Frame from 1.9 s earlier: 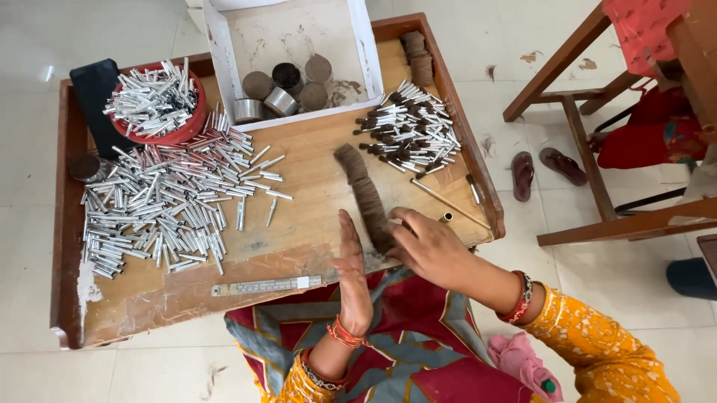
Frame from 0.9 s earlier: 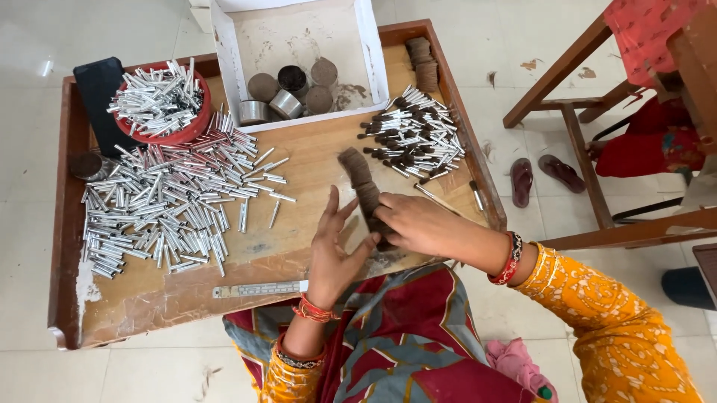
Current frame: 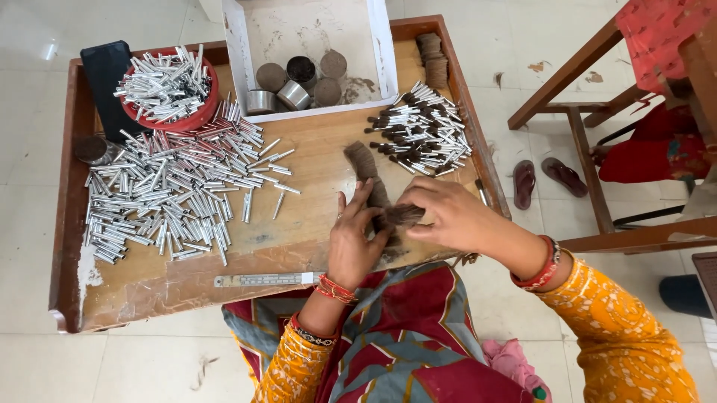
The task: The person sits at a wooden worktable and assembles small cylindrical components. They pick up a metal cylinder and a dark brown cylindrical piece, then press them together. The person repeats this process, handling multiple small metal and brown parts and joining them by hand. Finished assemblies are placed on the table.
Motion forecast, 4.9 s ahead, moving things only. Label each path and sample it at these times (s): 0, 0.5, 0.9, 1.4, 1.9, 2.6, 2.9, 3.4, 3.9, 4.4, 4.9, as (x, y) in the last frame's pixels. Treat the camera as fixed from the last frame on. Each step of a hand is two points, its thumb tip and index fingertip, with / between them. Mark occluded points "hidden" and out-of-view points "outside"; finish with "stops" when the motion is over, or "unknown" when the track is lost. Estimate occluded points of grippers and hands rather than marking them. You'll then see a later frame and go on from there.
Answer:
thick clump of brown bristles: (403, 215) (446, 246) (420, 262) (389, 242) hidden hidden hidden hidden hidden hidden hidden
left hand: (383, 232)/(382, 215) (391, 244)/(382, 200) (386, 231)/(370, 177) (349, 229)/(340, 199) (366, 242)/(356, 200) (357, 228)/(351, 183) (343, 254)/(345, 203) (373, 284)/(367, 232) (394, 241)/(375, 178) (393, 243)/(370, 170) (391, 242)/(373, 172)
right hand: (409, 235)/(405, 209) (446, 263)/(441, 235) (426, 276)/(416, 251) (401, 258)/(393, 231) (427, 224)/(404, 188) (429, 217)/(403, 174) (417, 243)/(389, 197) (445, 261)/(415, 207) (424, 261)/(401, 256) (406, 259)/(400, 251) (405, 257)/(398, 249)

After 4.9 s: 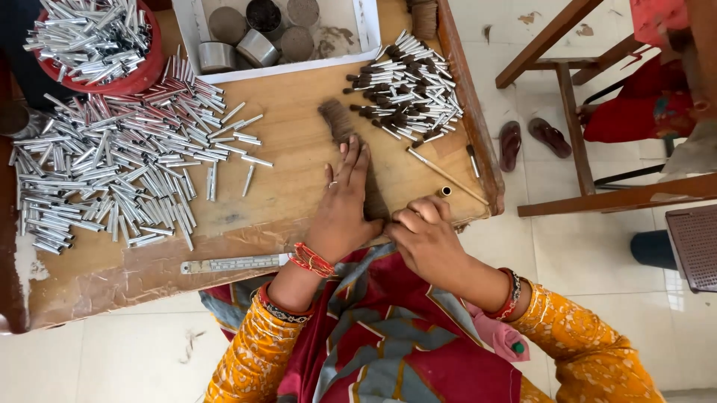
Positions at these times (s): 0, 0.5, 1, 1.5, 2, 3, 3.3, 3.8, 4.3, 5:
small tuft of brown bristles: (389, 231) (386, 234) (383, 237) (377, 250) (393, 260) (460, 243) (477, 247) (442, 248) (420, 264) (390, 285)
small brass cylinder: (445, 191) (445, 191) (445, 191) (445, 191) (445, 191) (445, 191) (447, 201) (433, 268) (412, 283) (380, 307)
left hand: (381, 222)/(362, 145) (380, 218)/(363, 142) (353, 234)/(321, 190) (365, 272)/(358, 252) (389, 267)/(389, 262) (433, 236)/(426, 229) (451, 209)/(445, 195) (430, 280)/(428, 262) (410, 314)/(409, 300) (369, 317)/(363, 303)
right hand: (396, 238)/(390, 229) (397, 245)/(390, 235) (400, 251)/(387, 237) (400, 256)/(399, 246) (420, 275)/(408, 257) (473, 247)/(476, 242) (482, 249)/(487, 249) (449, 240)/(448, 239) (403, 263)/(403, 256) (401, 290)/(391, 285)

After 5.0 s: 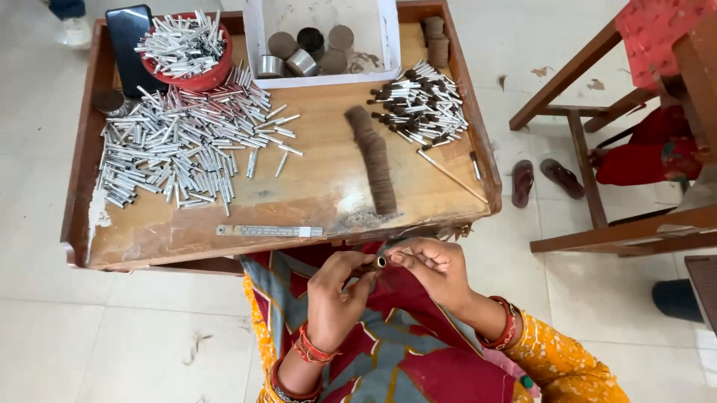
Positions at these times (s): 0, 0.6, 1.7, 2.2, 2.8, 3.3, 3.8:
small brass cylinder: (381, 262) (375, 258) (383, 236) (379, 225) (388, 221) stops
left hand: (371, 272)/(367, 257) (367, 268)/(364, 252) (372, 249)/(365, 221) (294, 162)/(296, 160) (287, 158)/(288, 148) (267, 156)/(264, 152) (281, 180)/(277, 167)
right hand: (401, 257)/(392, 253) (388, 265)/(383, 254) (383, 247)/(380, 228) (379, 232)/(378, 217) (384, 229)/(383, 213) stops

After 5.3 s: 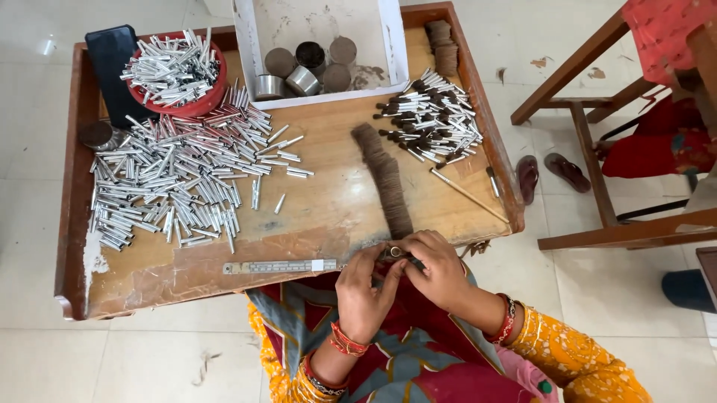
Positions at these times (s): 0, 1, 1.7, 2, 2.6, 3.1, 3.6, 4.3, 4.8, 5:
small tuft of brown bristles: hidden (389, 252) (395, 282) (396, 287) (405, 294) (395, 303) (402, 291) (400, 298) stops
short silver metal tube: (280, 204) (280, 204) (280, 204) (280, 204) (280, 204) (280, 204) (279, 207) (391, 294) stops
left hand: (400, 261)/(384, 244) (387, 262)/(383, 252) (386, 284)/(402, 284) (391, 290)/(398, 290) (391, 296)/(393, 295) (392, 301)/(396, 302) (276, 206)/(270, 202) (379, 285)/(377, 283) (383, 291)/(383, 289) (380, 291)/(380, 289)
right hand: (406, 262)/(395, 241) (393, 257)/(390, 246) (413, 279)/(403, 271) (409, 287)/(401, 281) (404, 307)/(393, 282) (409, 308)/(400, 296) (411, 295)/(402, 286) (413, 297)/(407, 289) (410, 302)/(407, 290) (404, 302)/(403, 291)

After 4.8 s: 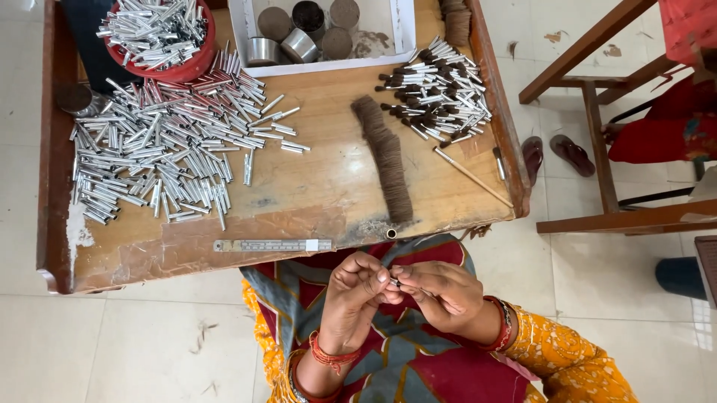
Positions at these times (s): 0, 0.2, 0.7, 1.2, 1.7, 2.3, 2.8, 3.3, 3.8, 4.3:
short silver metal tube: (392, 281) (389, 282) (382, 270) (387, 275) (385, 275) (385, 270) (375, 262) (336, 234) (363, 244) (370, 248)
thin wooden stick: (473, 177) (473, 177) (473, 177) (473, 177) (473, 177) (473, 177) (473, 177) (422, 252) (420, 258) (471, 188)
left hand: (381, 272)/(380, 270) (378, 272)/(377, 270) (372, 267)/(369, 263) (376, 272)/(372, 266) (379, 274)/(375, 268) (376, 269)/(374, 265) (369, 261)/(371, 252) (335, 235)/(334, 230) (359, 242)/(355, 238) (369, 252)/(366, 242)
right hand: (408, 285)/(406, 272) (402, 284)/(402, 273) (402, 277)/(392, 260) (394, 294)/(392, 246) (400, 290)/(395, 265) (396, 295)/(399, 259) (415, 240)/(418, 223) (421, 255)/(406, 238) (414, 264)/(393, 246) (462, 188)/(461, 179)

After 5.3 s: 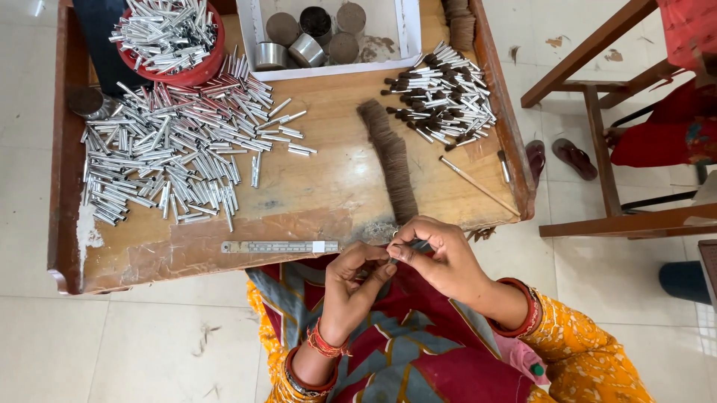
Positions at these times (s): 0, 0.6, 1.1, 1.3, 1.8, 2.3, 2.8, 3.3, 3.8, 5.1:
short silver metal tube: (391, 257) (379, 261) (350, 256) (349, 253) (346, 253) (356, 267) (376, 266) (386, 270) hidden hidden
left hand: (393, 268)/(390, 258) (346, 282)/(348, 272) (316, 269)/(310, 247) (316, 269)/(310, 247) (316, 267)/(310, 247) (359, 279)/(354, 268) (382, 280)/(380, 269) (392, 282)/(386, 275) (387, 214)/(387, 201) (403, 213)/(399, 199)
right hand: (394, 251)/(397, 250) (385, 269)/(385, 264) (363, 267)/(353, 253) (362, 265)/(350, 251) (358, 265)/(347, 255) (370, 278)/(369, 270) (386, 264)/(379, 256) (388, 261)/(390, 262) (459, 158)/(460, 150) (420, 232)/(415, 224)

